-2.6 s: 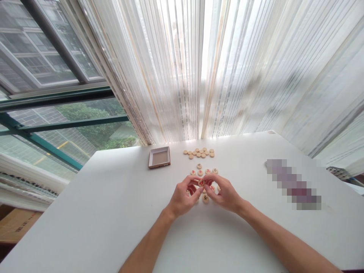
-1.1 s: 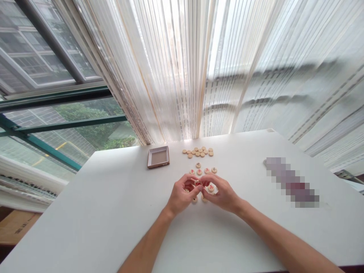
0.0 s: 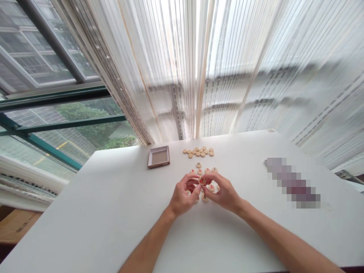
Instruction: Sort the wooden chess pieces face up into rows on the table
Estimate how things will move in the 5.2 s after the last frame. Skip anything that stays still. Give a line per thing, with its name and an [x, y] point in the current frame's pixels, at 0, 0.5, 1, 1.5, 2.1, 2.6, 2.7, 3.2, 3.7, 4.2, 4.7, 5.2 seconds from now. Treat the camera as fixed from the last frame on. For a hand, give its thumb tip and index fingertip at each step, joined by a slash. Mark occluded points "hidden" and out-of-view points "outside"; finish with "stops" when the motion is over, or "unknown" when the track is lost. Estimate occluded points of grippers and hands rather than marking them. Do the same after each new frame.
round wooden chess piece with red character: [202, 181] [201, 180] [201, 180] [201, 180] [203, 182] [203, 184] [203, 184] [202, 182] [212, 166] [216, 160] [204, 161] [205, 164]
left hand: [202, 185]/[200, 178] [203, 186]/[200, 177] [204, 186]/[201, 178] [203, 186]/[201, 178] [203, 189]/[203, 180] [204, 191]/[205, 182] [205, 190]/[205, 182] [203, 189]/[203, 180] [185, 174]/[185, 170] [178, 169]/[179, 168] stops
right hand: [205, 185]/[202, 180] [206, 184]/[202, 180] [207, 183]/[202, 180] [206, 184]/[204, 179] [204, 185]/[205, 182] [205, 183]/[207, 185] [205, 182]/[206, 184] [204, 185]/[204, 182] [215, 169]/[212, 167] [217, 160]/[216, 159] [204, 161]/[205, 161] [205, 162]/[206, 163]

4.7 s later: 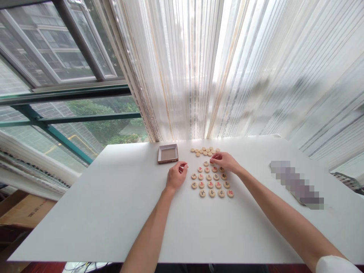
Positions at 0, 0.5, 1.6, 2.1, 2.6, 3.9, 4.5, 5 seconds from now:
round wooden chess piece with red character: hidden hidden hidden hidden [216, 154] [216, 159] [208, 174] [210, 176]
left hand: [187, 166]/[187, 165] [187, 166]/[188, 165] [187, 166]/[188, 165] [187, 166]/[188, 166] [187, 166]/[188, 166] [191, 168]/[193, 166] [207, 180]/[209, 176] [208, 181]/[208, 177]
right hand: [211, 160]/[212, 160] [212, 161]/[213, 162] [212, 161]/[212, 161] [213, 160]/[212, 160] [216, 156]/[214, 156] [217, 160]/[216, 158] [211, 178]/[208, 176] [213, 180]/[209, 177]

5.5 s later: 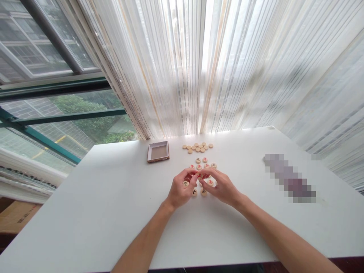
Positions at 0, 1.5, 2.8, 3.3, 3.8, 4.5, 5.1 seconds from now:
round wooden chess piece with red character: [198, 175] [184, 162] [200, 173] [199, 173] [202, 177] [199, 175] [199, 175]
left hand: [197, 177]/[199, 173] [186, 167]/[183, 160] [199, 177]/[199, 171] [200, 178]/[201, 170] [201, 183]/[204, 174] [201, 180]/[201, 171] [202, 180]/[200, 175]
right hand: [202, 181]/[199, 174] [224, 160]/[222, 156] [204, 179]/[200, 172] [204, 178]/[200, 171] [202, 178]/[203, 177] [204, 181]/[201, 174] [203, 183]/[200, 177]

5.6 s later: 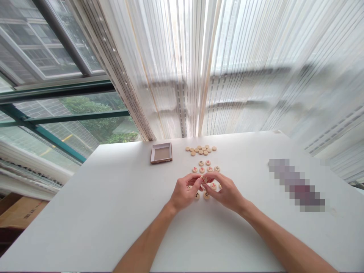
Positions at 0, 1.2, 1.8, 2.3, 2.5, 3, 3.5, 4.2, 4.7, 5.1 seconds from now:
round wooden chess piece with red character: [204, 180] [205, 180] [205, 179] [202, 180] [204, 182] [203, 178] [205, 180] [228, 168] [228, 176] [228, 176]
left hand: [203, 180]/[205, 178] [207, 188]/[208, 179] [205, 185]/[205, 176] [204, 183]/[201, 180] [203, 181]/[203, 180] [202, 182]/[202, 176] [205, 189]/[207, 181] [199, 181]/[201, 177] stops
right hand: [206, 185]/[204, 180] [206, 181]/[207, 182] [208, 184]/[205, 179] [205, 188]/[202, 183] [205, 187]/[203, 182] [207, 184]/[203, 179] [206, 183]/[208, 184] [230, 166]/[227, 167] [227, 174]/[228, 176] [226, 173]/[232, 175]

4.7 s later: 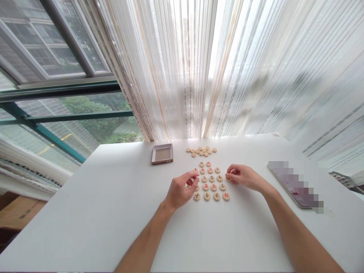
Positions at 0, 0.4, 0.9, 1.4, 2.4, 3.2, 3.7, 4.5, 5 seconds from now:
round wooden chess piece: [193, 155] [193, 155] [193, 155] [193, 155] [187, 166] [202, 178] [204, 178] [192, 171] [192, 172]
left hand: [198, 180]/[200, 177] [197, 180]/[200, 177] [180, 166]/[181, 165] [181, 166]/[182, 166] [182, 166]/[183, 164] [204, 185]/[204, 178] [203, 183]/[203, 178] [193, 172]/[191, 169] [193, 171]/[190, 170]
right hand: [227, 175]/[228, 177] [226, 174]/[232, 176] [228, 166]/[229, 169] [210, 160]/[207, 158] [188, 169]/[188, 167] [207, 179]/[204, 176] [207, 178]/[207, 177] [203, 188]/[198, 174] [217, 172]/[214, 167]

